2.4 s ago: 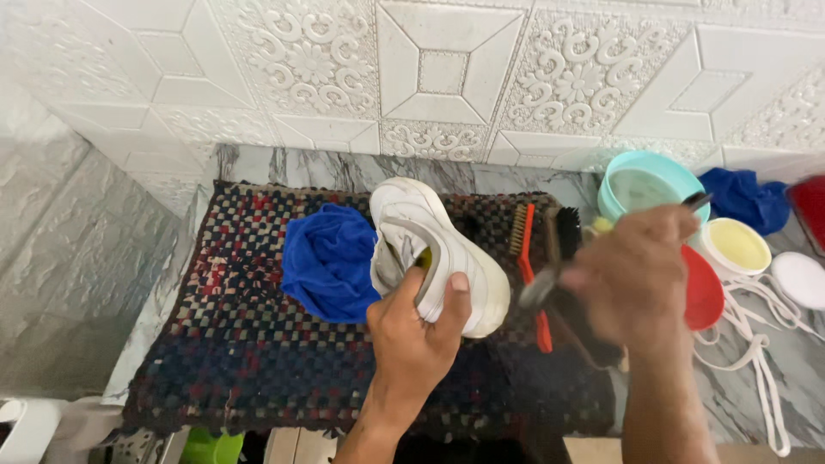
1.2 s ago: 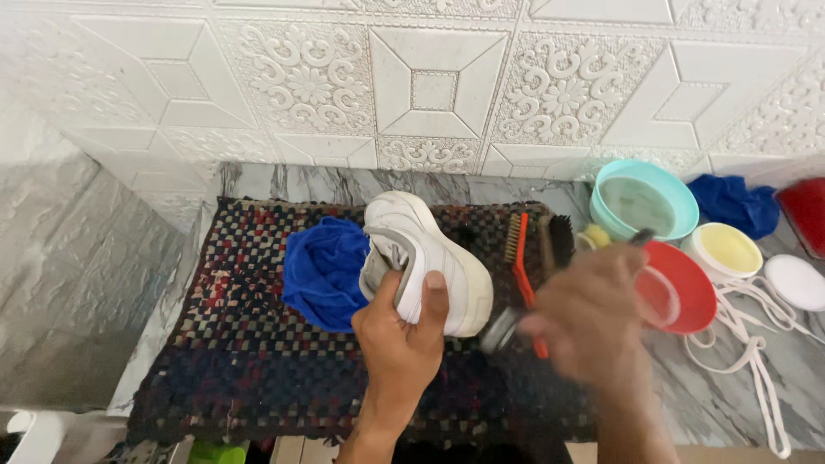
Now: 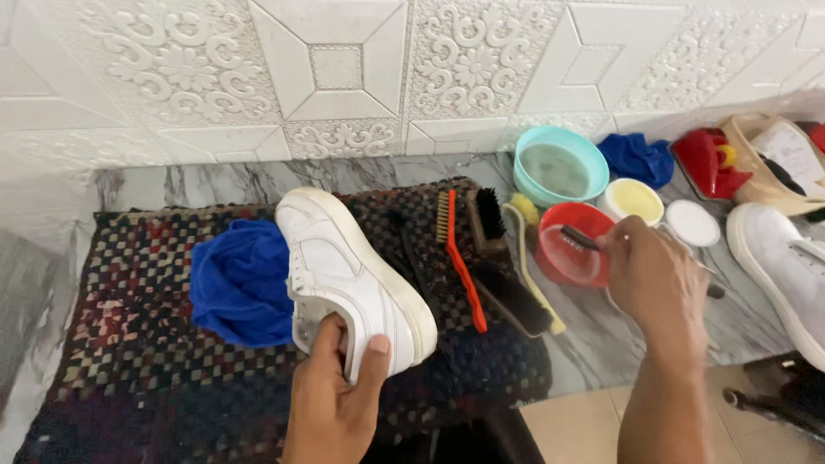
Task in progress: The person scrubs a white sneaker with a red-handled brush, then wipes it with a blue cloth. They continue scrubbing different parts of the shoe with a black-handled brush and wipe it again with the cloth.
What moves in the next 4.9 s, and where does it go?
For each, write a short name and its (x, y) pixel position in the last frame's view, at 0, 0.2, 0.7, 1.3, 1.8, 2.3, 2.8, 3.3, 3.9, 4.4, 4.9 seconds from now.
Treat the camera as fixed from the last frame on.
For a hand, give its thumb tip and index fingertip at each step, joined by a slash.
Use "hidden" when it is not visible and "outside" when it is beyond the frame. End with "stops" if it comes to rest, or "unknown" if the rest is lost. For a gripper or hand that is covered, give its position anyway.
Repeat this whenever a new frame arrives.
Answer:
white sneaker: (355, 284) (357, 282) (354, 256) (321, 220) (329, 229) (336, 226) (330, 221) (326, 222) (328, 224) stops
black-handled brush: (638, 262) (631, 262) (582, 236) (452, 207) (430, 242) (407, 259) (413, 250) (414, 239) (414, 246) (405, 232) (408, 231)
left hand: (377, 338)/(371, 326) (385, 336)/(339, 284) (386, 316)/(364, 273) (363, 306)/(355, 289) (353, 306)/(335, 314) (360, 308)/(348, 304) (357, 308)/(348, 306) (355, 307)/(347, 303) (357, 307)/(345, 308) stops
right hand: (611, 241)/(613, 248) (584, 256)/(605, 263) (567, 243)/(562, 248) (425, 255)/(428, 252) (410, 278)/(405, 288) (398, 290)/(391, 297) (413, 275)/(392, 293) (404, 269)/(393, 285) (400, 284)/(395, 294) (389, 276)/(389, 293) (392, 274)/(388, 294)

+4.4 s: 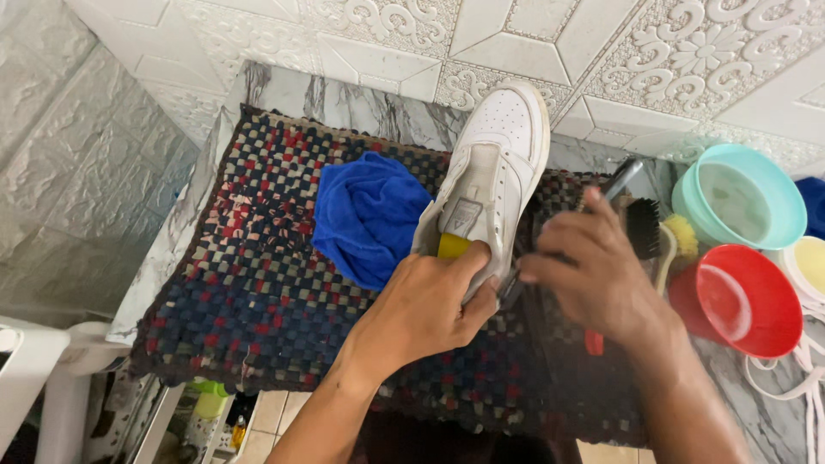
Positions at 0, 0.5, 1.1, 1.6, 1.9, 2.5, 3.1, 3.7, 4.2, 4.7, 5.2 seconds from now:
white sneaker: (490, 193) (494, 199) (495, 198) (490, 198) (483, 200) (484, 198) (472, 195) (471, 195) (479, 192) (499, 201) (507, 206)
black-handled brush: (569, 232) (569, 231) (573, 237) (557, 247) (547, 260) (553, 259) (569, 263) (566, 260) (559, 236) (565, 242) (583, 230)
left hand: (488, 297)/(474, 292) (490, 299)/(475, 293) (491, 299)/(477, 290) (491, 297)/(476, 290) (486, 293)/(471, 286) (488, 293)/(474, 285) (489, 286)/(479, 271) (486, 284)/(476, 268) (484, 292)/(471, 283) (486, 307)/(469, 298) (485, 312)/(469, 304)
right hand: (533, 273)/(525, 290) (531, 270)/(523, 291) (529, 282)/(525, 297) (529, 274)/(521, 295) (525, 290)/(519, 307) (519, 293)/(517, 306) (507, 309)/(513, 312) (520, 290)/(520, 308) (526, 265)/(522, 274) (547, 266)/(530, 286) (535, 268)/(539, 282)

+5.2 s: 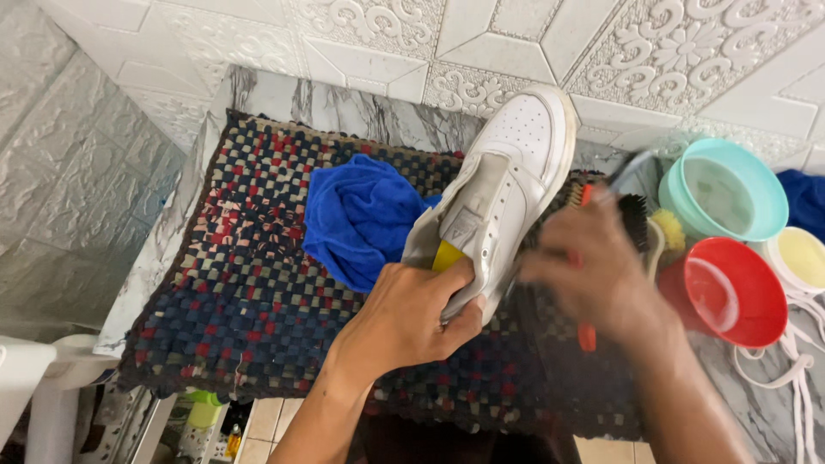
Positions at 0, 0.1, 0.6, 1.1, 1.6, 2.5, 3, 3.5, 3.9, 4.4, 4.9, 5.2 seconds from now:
white sneaker: (498, 204) (497, 203) (430, 201) (452, 206) (449, 208) (448, 203) (454, 210) (458, 202) (460, 209) (458, 204) (460, 220) (458, 217)
black-handled brush: (574, 226) (553, 249) (662, 238) (610, 236) (562, 250) (565, 233) (523, 283) (559, 232) (531, 263) (579, 216) (678, 211) (744, 239)
left hand: (478, 310)/(462, 303) (475, 314)/(458, 305) (431, 308)/(445, 269) (455, 290)/(433, 203) (459, 297)/(436, 199) (453, 302)/(452, 225) (453, 304)/(448, 222) (455, 302)/(453, 220) (454, 305)/(458, 226) (458, 305)/(460, 227) (460, 315)/(454, 231) (471, 341)/(470, 247)
right hand: (527, 265)/(531, 279) (525, 271)/(523, 284) (619, 255)/(607, 248) (564, 259)/(564, 252) (526, 286)/(519, 287) (535, 299)/(515, 300) (535, 304)/(508, 308) (523, 293)/(518, 290) (520, 297)/(511, 298) (543, 275)/(524, 280) (628, 215)/(624, 215) (744, 261)/(729, 207)

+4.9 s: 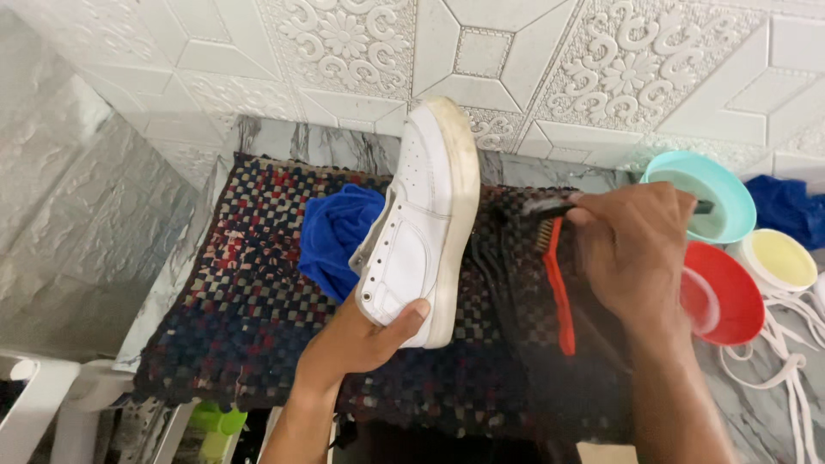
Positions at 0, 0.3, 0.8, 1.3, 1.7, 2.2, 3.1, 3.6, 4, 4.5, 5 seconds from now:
white sneaker: (421, 226) (420, 223) (378, 227) (422, 223) (477, 214) (462, 284) (462, 292) (459, 286) (459, 294) (462, 299) (467, 298)
black-handled brush: (616, 206) (678, 227) (763, 321) (778, 312) outside (668, 187) (637, 226) (638, 211) (644, 205) (653, 207) (674, 207)
left hand: (426, 309)/(419, 236) (436, 331)/(435, 250) (417, 344)/(379, 342) (456, 317)/(446, 211) (540, 200)/(442, 231) (537, 197)/(469, 225) (544, 248)/(487, 272) (541, 259)/(486, 266) (548, 267)/(476, 269) (554, 274)/(485, 277) (550, 268)/(490, 281)
right hand: (574, 213)/(571, 214) (680, 247)/(662, 199) (722, 309)/(721, 304) (775, 320)/(764, 299) (816, 274)/(801, 285) (620, 213)/(610, 220) (583, 258)/(586, 254) (607, 255)/(596, 270) (593, 236)/(604, 256) (594, 246)/(614, 267) (624, 230)/(623, 242)

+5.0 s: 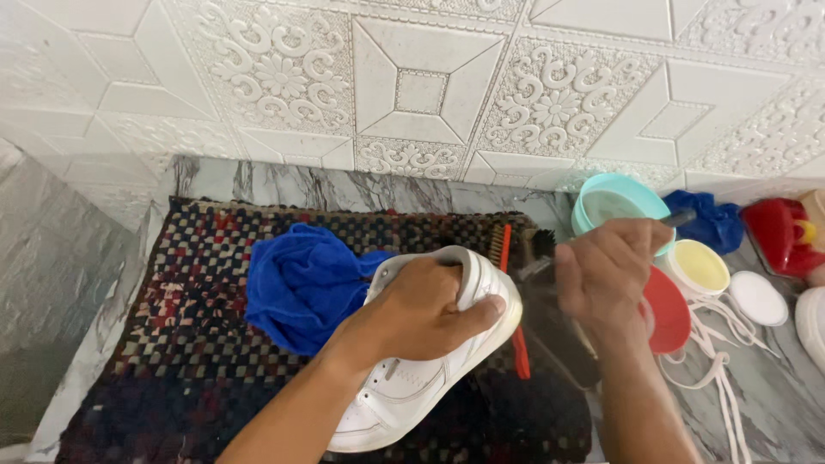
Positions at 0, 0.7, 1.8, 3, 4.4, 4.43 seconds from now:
white sneaker: (420, 351) (368, 321) (379, 329) stops
black-handled brush: (603, 245) (502, 250) (525, 247) (476, 320) stops
left hand: (497, 314)/(442, 330) (424, 253)/(394, 297) (438, 273)/(394, 318) (428, 264)/(393, 299) (431, 269)/(411, 292) (430, 269)/(408, 297)
right hand: (562, 270)/(563, 278) (494, 215)/(500, 276) (524, 221)/(518, 265) (497, 330)/(488, 279) (488, 342)/(480, 282) (487, 348)/(478, 292)

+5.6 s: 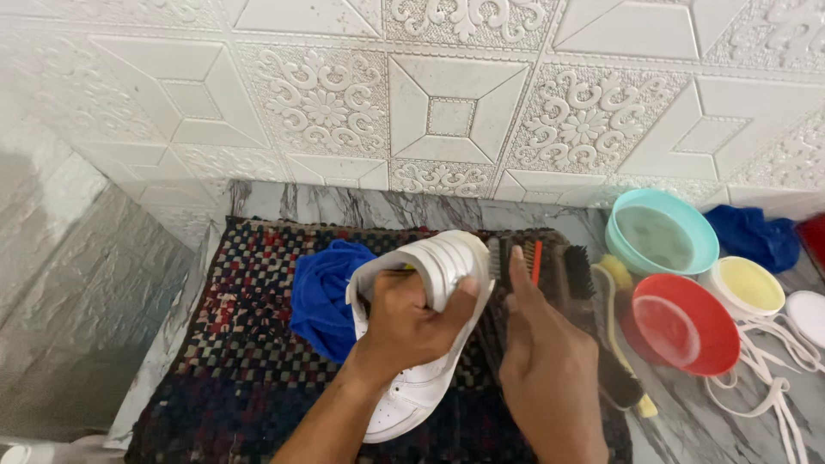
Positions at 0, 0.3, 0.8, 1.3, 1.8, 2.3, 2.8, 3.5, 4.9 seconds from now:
white sneaker: (419, 335) (423, 336) (412, 332) (416, 335) (411, 334) (371, 322) (368, 329) (381, 347) (379, 325)
black-handled brush: (516, 309) (520, 307) (501, 349) (509, 306) (499, 354) (493, 298) hidden hidden (483, 311)
blue cloth: (324, 298) (324, 298) (324, 298) (324, 298) (324, 298) (324, 298) (374, 305) (459, 316) (402, 209)
left hand: (467, 286)/(462, 287) (477, 292)/(459, 305) (456, 282)/(438, 306) (463, 288)/(438, 314) (458, 285)/(445, 297) (370, 253)/(356, 295) (369, 257)/(372, 294) (423, 286)/(397, 322) (384, 256)/(385, 291)
right hand: (519, 332)/(517, 270) (523, 334)/(522, 270) (506, 358)/(508, 299) (510, 332)/(514, 269) (509, 363)/(507, 307) (483, 292)/(491, 274) (419, 232)/(432, 208) (459, 328)/(470, 311) (475, 259)/(482, 245)

